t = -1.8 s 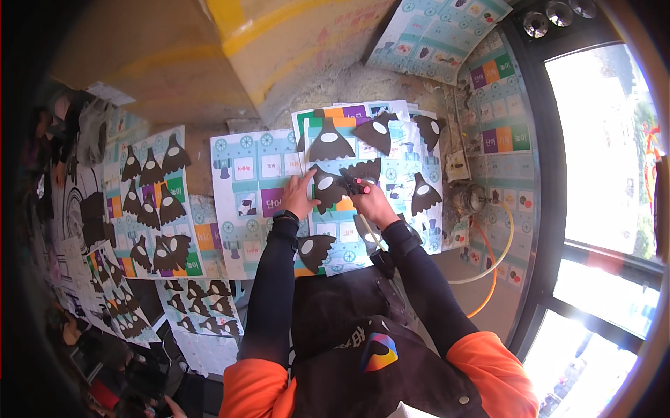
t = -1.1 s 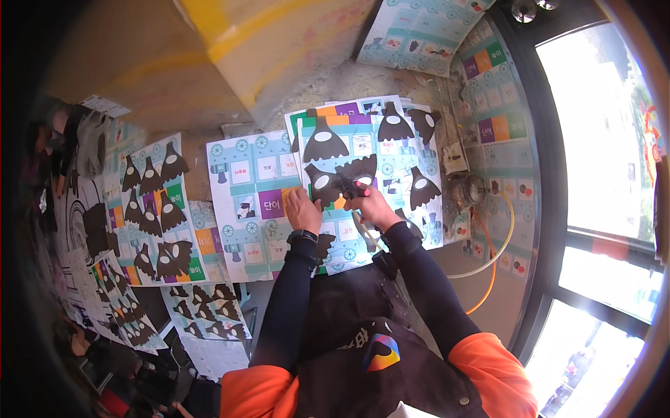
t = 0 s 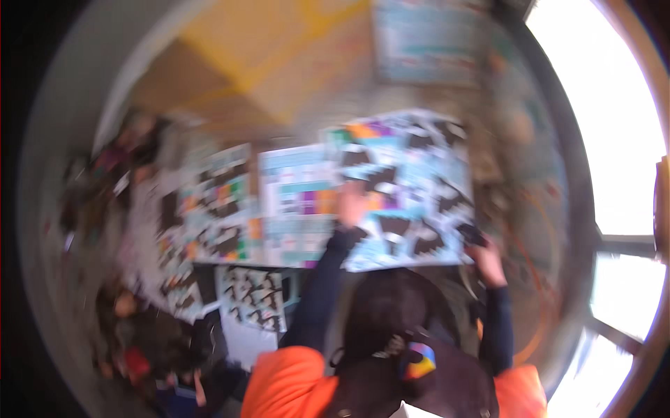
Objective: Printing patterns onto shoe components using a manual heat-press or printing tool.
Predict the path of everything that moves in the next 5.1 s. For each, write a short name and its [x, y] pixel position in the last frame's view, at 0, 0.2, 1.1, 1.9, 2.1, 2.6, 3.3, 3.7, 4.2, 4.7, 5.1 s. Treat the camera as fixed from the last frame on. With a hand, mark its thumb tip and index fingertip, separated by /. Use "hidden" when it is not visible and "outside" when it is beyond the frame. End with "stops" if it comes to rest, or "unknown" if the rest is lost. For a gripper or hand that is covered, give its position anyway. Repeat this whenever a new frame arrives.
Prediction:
black spray gun with hoses: [472, 236] [484, 241] [472, 203] [480, 200] [480, 209] [466, 182] [452, 152] [454, 156] [456, 157] [455, 154] [421, 140]
black shoe piece with oval hole: [420, 135] [420, 135] [420, 135] [411, 143] [395, 142] stops
black shoe piece with oval hole: [452, 132] [452, 132] [452, 132] [452, 132] [456, 134] [438, 151] [434, 145] stops
left hand: [355, 209]/[352, 202] [408, 174]/[403, 166] [399, 153]/[388, 149] [412, 146]/[405, 133] [443, 134]/[440, 127] [426, 168]/[418, 164] [423, 172]/[420, 163] [423, 172]/[419, 163] [423, 173]/[419, 163] [421, 170]/[417, 162] [379, 162]/[377, 158]
right hand: [465, 247]/[460, 234] [484, 254]/[480, 243] [473, 218]/[467, 208] [478, 213]/[473, 203] [477, 221]/[473, 211] [466, 194]/[461, 187] [449, 165]/[449, 164] [451, 168]/[450, 172] [454, 168]/[454, 172] [450, 166]/[450, 165] [420, 155]/[417, 154]

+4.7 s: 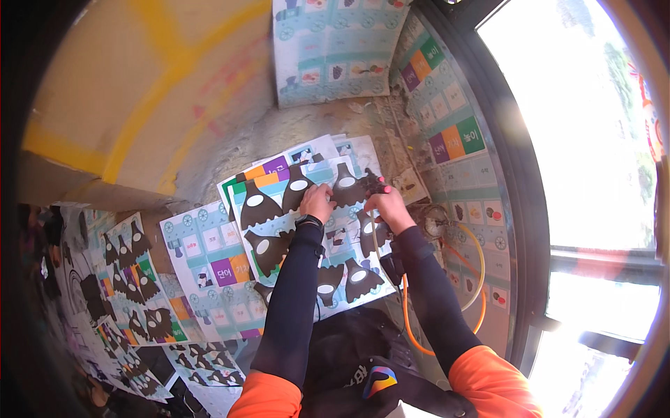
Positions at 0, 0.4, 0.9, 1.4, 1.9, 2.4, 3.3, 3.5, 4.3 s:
black spray gun with hoses: [374, 186] [335, 183] [320, 179] [330, 180] [328, 185] [311, 188] [290, 195] stops
left hand: [334, 203]/[328, 195] [285, 205]/[282, 202] [291, 204]/[287, 203] [292, 204]/[287, 203] [292, 204]/[288, 203] [278, 210]/[274, 209] [262, 220]/[257, 216] [261, 221]/[256, 216] unknown
right hand: [370, 201]/[369, 198] [336, 205]/[331, 201] [321, 193]/[320, 197] [329, 193]/[329, 199] [328, 199]/[328, 202] [302, 208]/[303, 202] [284, 207]/[287, 214] [279, 203]/[281, 210] [282, 208]/[285, 215]

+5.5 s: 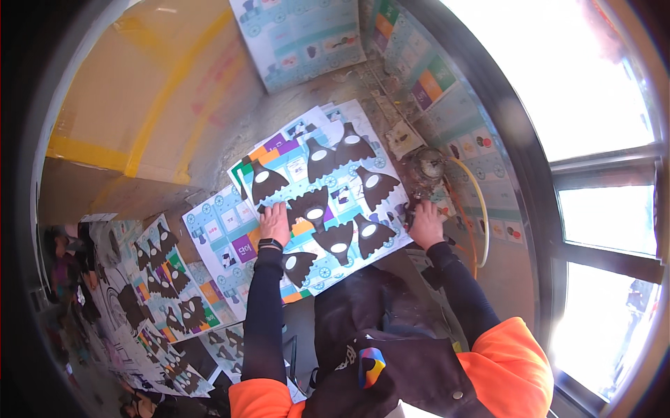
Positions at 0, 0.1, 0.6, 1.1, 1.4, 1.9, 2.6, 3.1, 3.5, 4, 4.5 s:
printed sheet carrying black shoe pieces: [322, 211] [322, 211] [322, 211] [322, 211] [322, 211] [321, 208] [315, 207] [322, 199] [314, 212] [262, 265] [227, 304]
black shoe piece with oval hole: [320, 159] [320, 159] [320, 159] [320, 159] [320, 159] [320, 159] [304, 162] [313, 160] [296, 167] [221, 222] [188, 269]
black shoe piece with oval hole: [353, 144] [353, 144] [353, 144] [358, 144] [351, 146] [334, 143] [331, 143] [341, 140] [326, 137] [243, 180] [194, 225]
left hand: [286, 223]/[285, 204] [283, 228]/[286, 211] [315, 176]/[304, 172] [287, 183]/[277, 176] [247, 250]/[240, 244] [298, 286]/[281, 280] [296, 276]/[285, 272] [293, 267]/[298, 260] [299, 291]/[298, 280] [329, 333]/[326, 315] [298, 331]/[293, 323]
right hand: [420, 221]/[419, 205] [408, 206]/[406, 194] [395, 193]/[396, 185] [378, 166]/[382, 157] [375, 154]/[377, 149] [377, 169]/[374, 153] [392, 237]/[395, 224] [401, 216]/[399, 209] [405, 223]/[396, 218] [360, 250]/[348, 245] [310, 269]/[301, 262]

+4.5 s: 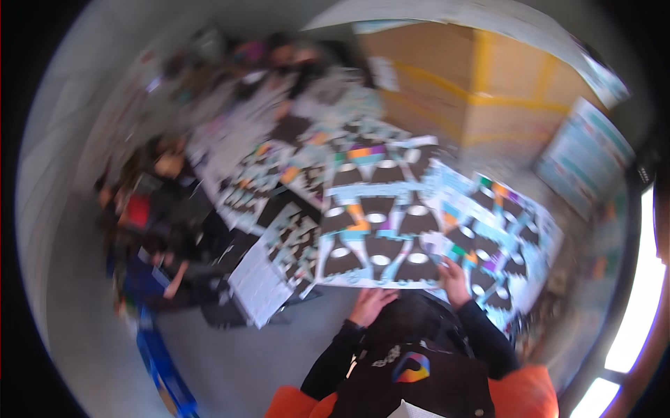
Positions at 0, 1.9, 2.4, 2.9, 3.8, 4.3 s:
black spray gun with hoses: [514, 317] [514, 317] [514, 317] [514, 317] [529, 373] [528, 359]
printed sheet carrying black shoe pieces: [381, 216] [391, 225] [413, 247] stops
printed sheet carrying black shoe pieces: [487, 246] [487, 246] [529, 340] [517, 328] [499, 315] [499, 315]
black shoe piece with oval hole: hidden [490, 292] [487, 295] [490, 302] [502, 315] [502, 315]
left hand: [377, 290]/[381, 282] [362, 199]/[365, 197] [437, 313]/[431, 307] [435, 306]/[432, 304] [474, 341]/[485, 331] [477, 341]/[493, 323]
right hand: [437, 268]/[435, 259] [475, 357]/[475, 355] [501, 334]/[505, 331] [495, 340]/[495, 341] [499, 362]/[507, 357] [496, 356]/[496, 351]

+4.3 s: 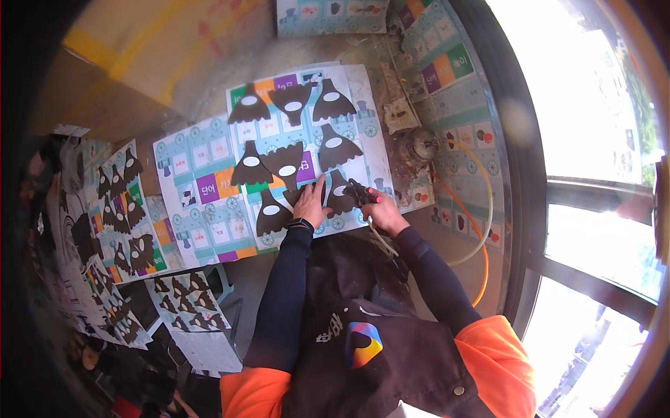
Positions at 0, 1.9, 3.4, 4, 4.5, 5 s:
black spray gun with hoses: [360, 194] [371, 197] [338, 219] [350, 221] [341, 230] [298, 221]
left hand: [329, 211]/[322, 174] [331, 212]/[319, 177] [298, 224]/[302, 202] [298, 224]/[302, 202] [295, 226]/[298, 207] [271, 230]/[265, 224]
right hand: [365, 209]/[362, 202] [373, 210]/[370, 202] [342, 232]/[339, 224] [353, 235]/[351, 230] [344, 246]/[343, 242] [297, 237]/[300, 230]

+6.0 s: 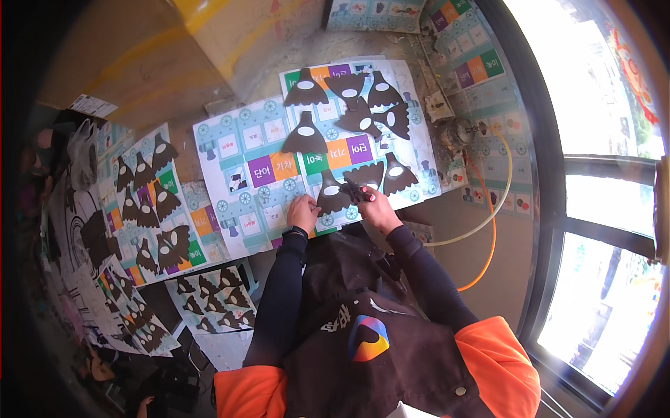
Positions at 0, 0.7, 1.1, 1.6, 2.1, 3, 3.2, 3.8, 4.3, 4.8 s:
black spray gun with hoses: [357, 192] [365, 197] [399, 188] [351, 152] [334, 148] [347, 152] [337, 157] [382, 150] [431, 157] [400, 150]
black shoe piece with oval hole: [358, 119] [358, 119] [358, 119] [358, 119] [358, 119] [358, 119] [358, 119] [358, 119] [379, 113] [374, 122]
left hand: [318, 209]/[312, 205] [318, 207]/[313, 205] [293, 151]/[280, 145] [307, 167]/[297, 166] [313, 168]/[303, 166] [313, 168]/[302, 166] [313, 168]/[303, 167] [316, 175]/[302, 174] [347, 138]/[338, 134] [334, 135]/[331, 129]
right hand: [359, 204]/[357, 197] [365, 212]/[364, 201] [402, 204]/[395, 192] [352, 166]/[350, 159] [341, 161]/[338, 155] [349, 164]/[346, 156] [343, 169]/[340, 162] [384, 165]/[379, 157] [437, 171]/[428, 162] [404, 164]/[399, 158]

